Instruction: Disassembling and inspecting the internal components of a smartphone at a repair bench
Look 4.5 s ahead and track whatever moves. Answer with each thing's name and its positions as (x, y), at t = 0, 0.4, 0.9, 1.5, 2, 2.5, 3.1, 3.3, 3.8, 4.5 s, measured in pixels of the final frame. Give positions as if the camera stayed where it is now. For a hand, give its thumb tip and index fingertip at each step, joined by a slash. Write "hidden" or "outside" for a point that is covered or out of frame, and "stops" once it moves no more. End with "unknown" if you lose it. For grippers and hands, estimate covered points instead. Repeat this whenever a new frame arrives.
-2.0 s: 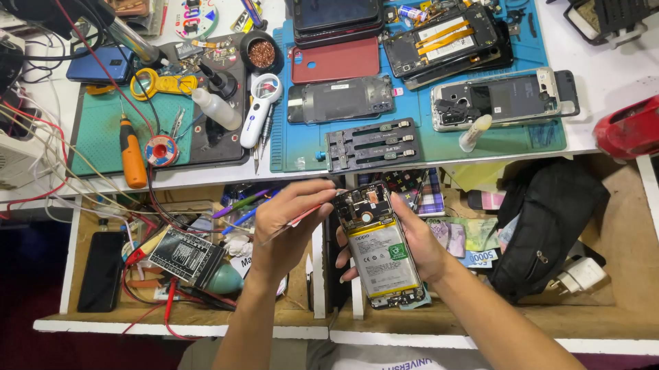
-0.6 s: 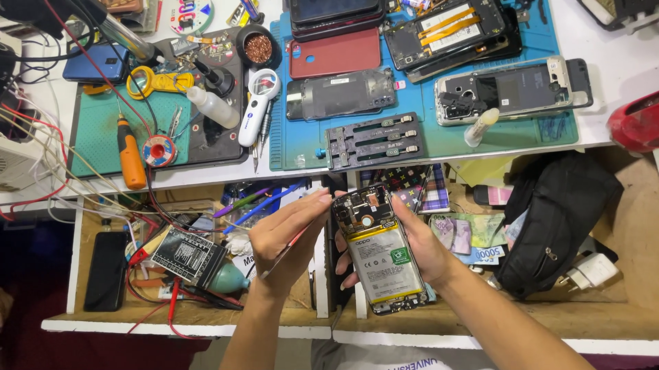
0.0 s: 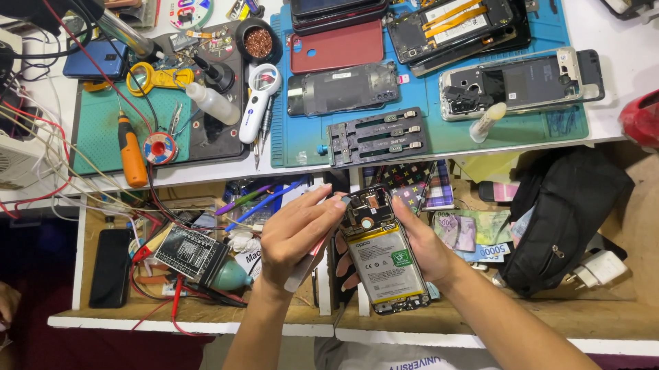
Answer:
opened Oppo smartphone: (384, 250) (384, 251) (385, 244) (379, 223) (376, 218) (378, 221) (379, 223) (379, 224) (380, 225) (385, 230)
flat metal pry tool with red label: (308, 259) (310, 255) (293, 218) (296, 193) (299, 196) stops
left hand: (337, 215)/(348, 209) (338, 212)/(348, 205) (328, 195)/(334, 190) (313, 178)/(322, 170) (316, 184)/(325, 177) stops
right hand: (396, 212)/(338, 229) (395, 214)/(339, 231) (400, 186)/(337, 204) (401, 173)/(347, 193) (399, 175)/(345, 199) (398, 174)/(346, 196) (399, 175)/(347, 196) (399, 176)/(347, 198) (400, 178)/(347, 201) (402, 181)/(351, 204)

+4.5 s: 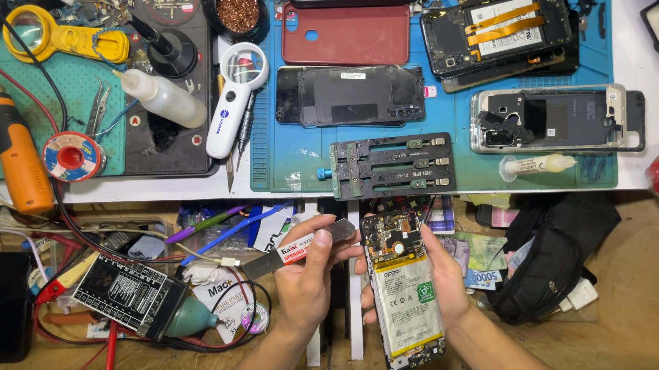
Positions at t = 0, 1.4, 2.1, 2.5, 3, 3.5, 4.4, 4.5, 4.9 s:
opened Oppo smartphone: (404, 289) (414, 283) (409, 285) (409, 284) (410, 285) (403, 278) (397, 301) stops
flat metal pry tool with red label: (298, 249) (347, 255) (343, 259) (345, 259) (340, 253) (254, 240) (306, 261) (305, 263) (312, 277)
left hand: (324, 235)/(332, 220) (388, 280)/(389, 244) (385, 280)/(383, 285) (388, 279)/(388, 276) (386, 277)/(387, 271) (255, 233)/(294, 218) (337, 248)/(342, 239) (341, 248)/(343, 243) (341, 258)/(347, 251)
right hand: (423, 226)/(359, 250) (425, 216)/(384, 262) (426, 218)/(382, 267) (428, 219)/(380, 267) (434, 220)/(380, 258) (443, 221)/(367, 250) (418, 243)/(350, 272) stops

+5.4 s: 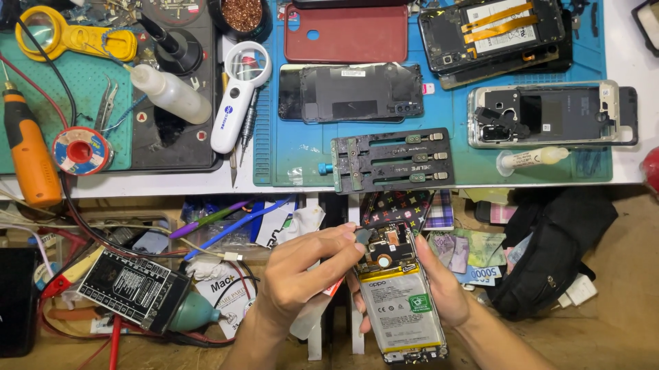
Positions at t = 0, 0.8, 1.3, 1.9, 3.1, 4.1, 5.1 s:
opened Oppo smartphone: (398, 292) (394, 296) (397, 295) (397, 296) (447, 258) (426, 269) (397, 251)
flat metal pry tool with red label: (329, 287) (300, 249) (314, 268) (324, 270) (247, 228) (240, 237) (240, 237)
left hand: (356, 260)/(359, 248) (336, 245)/(343, 235) (348, 247)/(352, 242) (353, 248)/(357, 244) (243, 259)/(234, 229) (396, 295)/(404, 283) (390, 282)/(356, 223)
right hand: (418, 237)/(349, 253) (404, 235)/(345, 274) (408, 233)/(349, 272) (405, 234)/(346, 277) (509, 217)/(418, 202) (488, 228)/(404, 218) (422, 248)/(400, 222)

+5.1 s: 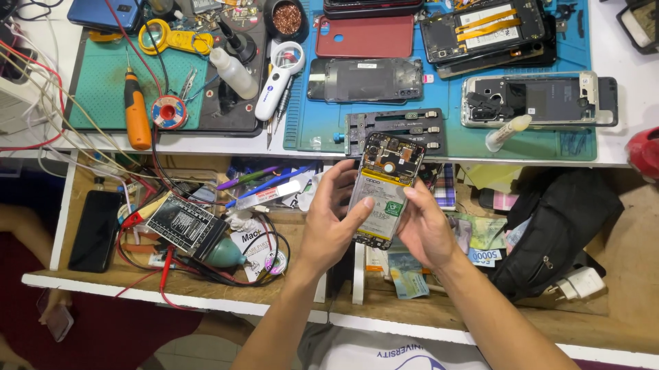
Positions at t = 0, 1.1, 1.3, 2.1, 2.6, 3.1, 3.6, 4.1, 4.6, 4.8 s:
opened Oppo smartphone: (384, 190) (396, 177) (394, 177) (381, 189) (376, 194) (375, 198) (371, 197) (390, 182) (381, 187) (390, 181)
left hand: (371, 199)/(352, 163) (391, 209)/(394, 193) (388, 210)/(390, 194) (393, 192)/(365, 145) (394, 189)/(377, 158) (390, 191)/(375, 162) (375, 194)/(357, 167) (228, 252)/(233, 235) (269, 284)/(260, 274) (262, 268)/(255, 270)
right hand: (407, 194)/(392, 176) (404, 200)/(395, 166) (401, 202)/(394, 167) (395, 217)/(384, 190) (393, 225)/(379, 201) (390, 229)/(379, 200) (373, 227)/(377, 188) (380, 211)/(379, 166) (376, 211)/(375, 167) (386, 205)/(388, 161)

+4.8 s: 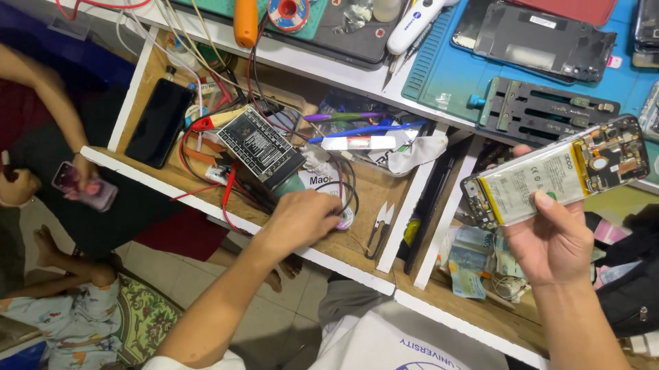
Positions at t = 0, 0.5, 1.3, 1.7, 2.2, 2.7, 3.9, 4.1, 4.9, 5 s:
opened Oppo smartphone: (553, 173) (548, 173) (568, 173) (570, 174) (571, 173) (573, 175) (575, 176) (581, 174) stops
black battery tester board with white print: (258, 144) (258, 144) (258, 144) (258, 144) (258, 144) (258, 142) (245, 118) stops
off-white USB charging cable: hidden (334, 130) (373, 145) (373, 145) (373, 145) (373, 145) (373, 145) (373, 145) (354, 112) (364, 105)
left hand: (337, 219)/(328, 219) (342, 193)/(354, 172) (336, 226)/(342, 218) (300, 208)/(305, 205) (333, 215)/(324, 218) (275, 191)/(289, 152) (255, 129)/(263, 121) (316, 146)/(331, 127) (362, 124)/(356, 122) (331, 117)/(330, 111)
right hand: (537, 199)/(555, 148) (531, 197)/(550, 148) (550, 198)/(569, 147) (551, 199)/(570, 148) (554, 199)/(575, 146) (555, 201)/(578, 147) (558, 201)/(576, 149) (563, 197)/(584, 144) (565, 201)/(584, 150) (568, 201)/(585, 149)

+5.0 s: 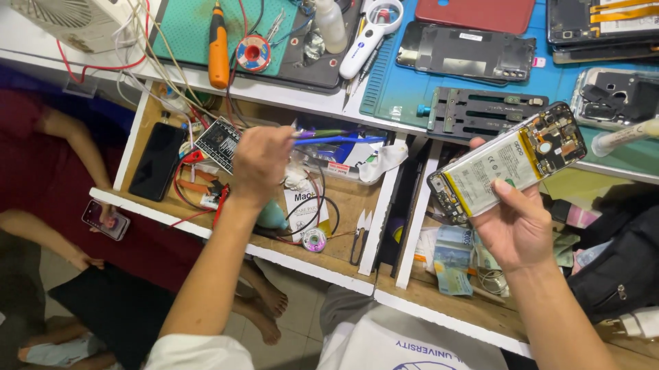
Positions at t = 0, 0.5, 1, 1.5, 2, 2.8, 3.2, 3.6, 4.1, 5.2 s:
opened Oppo smartphone: (507, 162) (499, 166) (485, 129) (429, 85) (419, 90) (423, 107) (401, 122) (385, 111) (360, 145) (370, 143)
off-white USB charging cable: (270, 122) (229, 148) (224, 112) (160, 97) (162, 90) (184, 92) (223, 92) stops
left hand: (294, 138)/(291, 132) (316, 154)/(315, 143) (347, 129)/(344, 121) (334, 126)/(332, 121) (336, 125)/(335, 123) (351, 147)/(351, 113) (367, 136)/(385, 110) (344, 111)/(370, 98) (323, 140)/(343, 132) (365, 141)/(341, 97)
right hand: (496, 185)/(505, 139) (488, 188)/(499, 141) (461, 150)/(500, 99) (428, 100)/(441, 64) (412, 107)/(426, 69) (409, 119)/(427, 85) (378, 153)/(398, 117) (365, 170)/(388, 118) (354, 162)/(348, 147) (362, 157)/(359, 155)

